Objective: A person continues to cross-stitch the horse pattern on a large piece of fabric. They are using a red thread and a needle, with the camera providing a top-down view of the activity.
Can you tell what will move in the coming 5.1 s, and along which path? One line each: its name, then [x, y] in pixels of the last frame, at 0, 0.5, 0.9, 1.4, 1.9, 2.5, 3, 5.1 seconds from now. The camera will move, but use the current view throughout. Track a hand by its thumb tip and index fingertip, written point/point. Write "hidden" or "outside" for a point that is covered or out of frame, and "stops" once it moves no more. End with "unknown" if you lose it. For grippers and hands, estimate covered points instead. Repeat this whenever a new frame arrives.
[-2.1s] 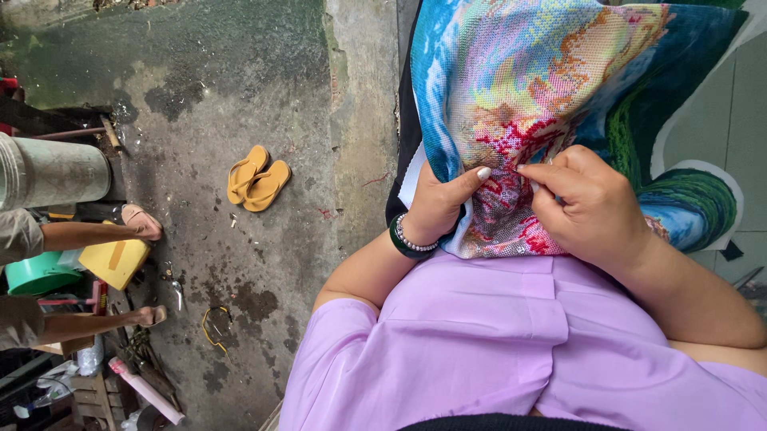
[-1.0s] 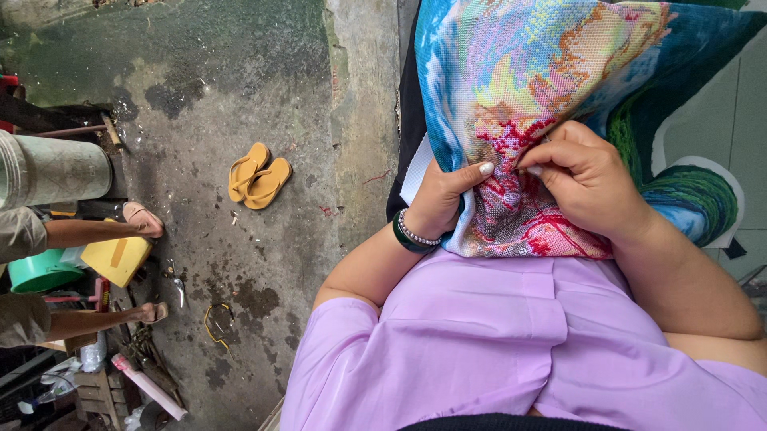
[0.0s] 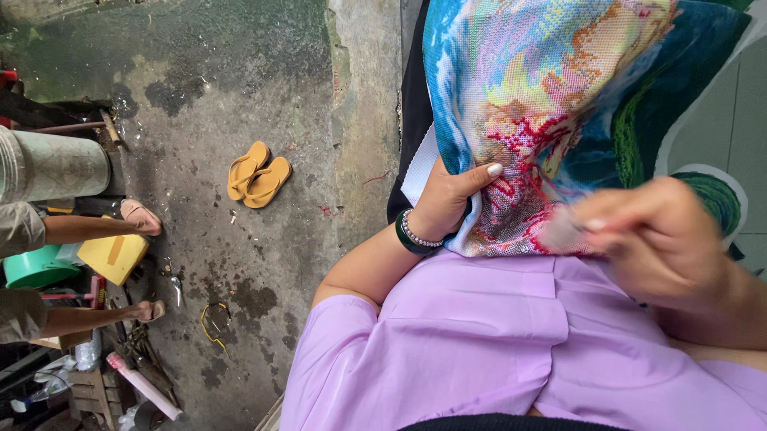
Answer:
needle with red thread: [563, 213] [548, 196] [537, 184] [526, 172] [523, 172] [525, 175] [521, 175] hidden
left hand: [506, 161]/[503, 137] [504, 160]/[499, 136] [498, 161]/[491, 133] [491, 175]/[493, 135] stops

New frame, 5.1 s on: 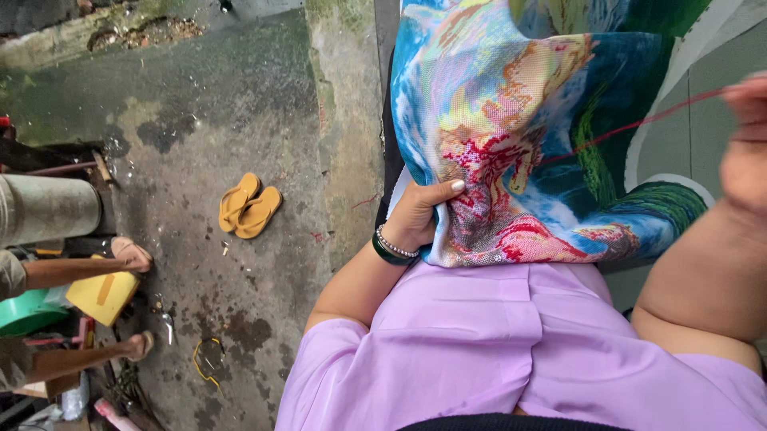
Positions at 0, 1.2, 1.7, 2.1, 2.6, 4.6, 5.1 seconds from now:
colorful cross-stitch fabric: [539, 138] [525, 131] [526, 135] [525, 136] [525, 130] [524, 141] [528, 139]
needle with red thread: hidden [487, 172] [484, 174] [483, 175] [486, 179] [545, 256] [580, 212]
left hand: [464, 188]/[473, 159] [454, 172]/[448, 144] [455, 174]/[449, 146] [456, 175]/[450, 147] [461, 178]/[458, 147] [451, 173]/[454, 145] [438, 164]/[444, 153]

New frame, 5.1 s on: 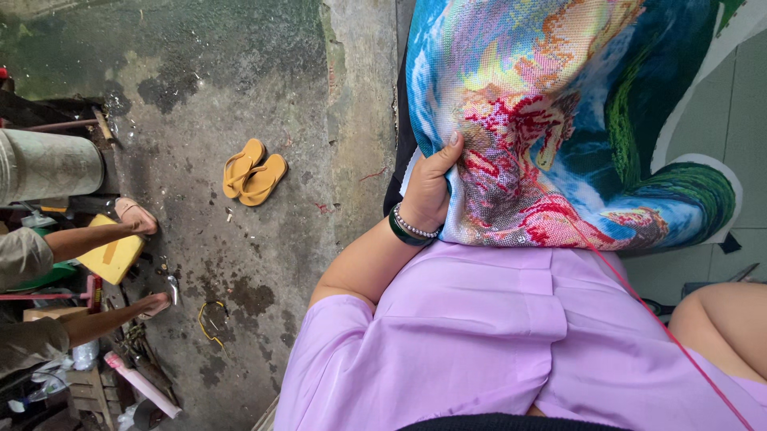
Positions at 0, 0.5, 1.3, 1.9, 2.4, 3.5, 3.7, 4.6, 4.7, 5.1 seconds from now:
needle with red thread: [614, 199] [672, 142] [513, 158] [515, 162] [511, 163] [514, 165] stops
left hand: [460, 139]/[467, 127] [460, 137]/[470, 126] [463, 148]/[477, 133] [466, 152]/[481, 136] [471, 155]/[480, 132] [473, 156]/[483, 135] stops

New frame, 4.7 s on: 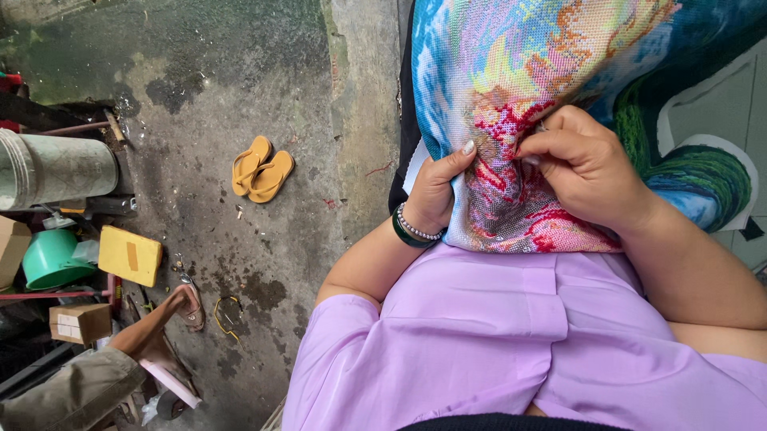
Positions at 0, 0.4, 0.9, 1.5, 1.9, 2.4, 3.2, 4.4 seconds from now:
colorful cross-stitch fabric: [566, 99] [566, 100] [567, 100] [569, 103] [569, 97] [571, 97] [600, 86] [600, 86]
needle with red thread: [514, 158] [517, 158] [522, 157] [528, 156] [545, 148] stops
left hand: [475, 149]/[489, 127] [473, 151]/[486, 127] [475, 153]/[485, 131] [475, 148]/[488, 127] [472, 145]/[491, 127] [469, 146]/[488, 126] [505, 185]/[502, 154] [518, 181]/[520, 168]
right hand: [531, 152]/[518, 153] [543, 155]/[519, 153] [531, 152]/[519, 154] [521, 158]/[526, 146] [553, 140]/[541, 132] [555, 141]/[543, 133] [579, 160]/[603, 107] [545, 179]/[556, 112]

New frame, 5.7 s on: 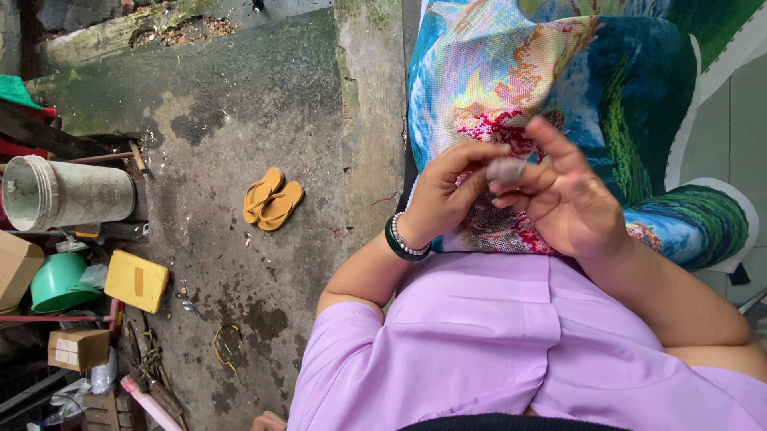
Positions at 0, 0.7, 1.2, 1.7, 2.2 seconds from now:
left hand: [495, 168]/[507, 146] [514, 187]/[537, 187] [415, 155]/[447, 168] [486, 165]/[484, 149] [484, 177]/[487, 142]
right hand: [575, 181]/[534, 123] [611, 191]/[526, 139] [531, 156]/[530, 138] [519, 182]/[534, 151] [531, 166]/[532, 164]

